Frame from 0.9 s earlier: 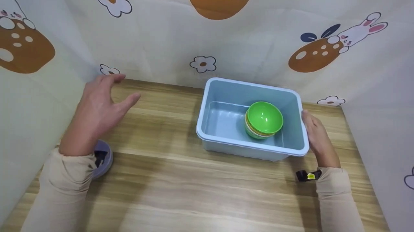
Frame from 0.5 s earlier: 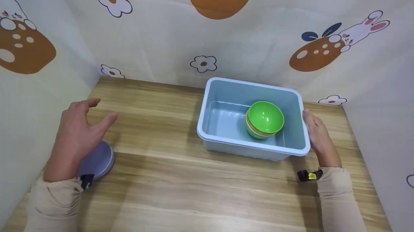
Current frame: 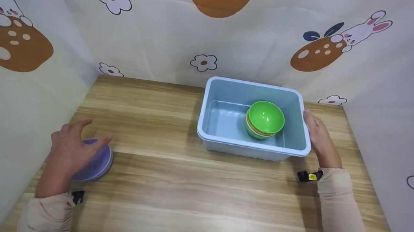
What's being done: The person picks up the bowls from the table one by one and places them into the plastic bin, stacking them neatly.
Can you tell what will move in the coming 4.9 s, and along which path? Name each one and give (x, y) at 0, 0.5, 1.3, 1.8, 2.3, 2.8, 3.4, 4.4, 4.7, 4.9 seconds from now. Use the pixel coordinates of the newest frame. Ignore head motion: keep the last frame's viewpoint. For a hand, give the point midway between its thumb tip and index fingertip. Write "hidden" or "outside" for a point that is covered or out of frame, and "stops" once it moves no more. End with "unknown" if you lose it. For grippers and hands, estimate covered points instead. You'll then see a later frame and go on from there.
purple plastic bowl: (92, 160) (92, 160) (94, 154) (95, 150) (105, 137) (138, 126) (161, 115) (198, 93) (216, 89) (229, 90)
left hand: (98, 130) (99, 142) (103, 150) (104, 147) (113, 135) (147, 126) (171, 115) (207, 93) (225, 89) (238, 92)

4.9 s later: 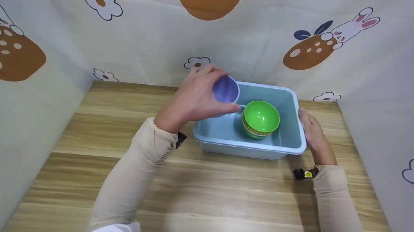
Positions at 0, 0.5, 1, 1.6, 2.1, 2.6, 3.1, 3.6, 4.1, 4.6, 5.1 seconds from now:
purple plastic bowl: (222, 91) (239, 92) (259, 91) (270, 89) (273, 92) (273, 97) (271, 106) (268, 112) (266, 114) stops
left hand: (231, 93) (248, 93) (268, 92) (281, 89) (283, 92) (284, 97) (283, 109) (280, 116) (278, 118) (274, 121) (275, 122)

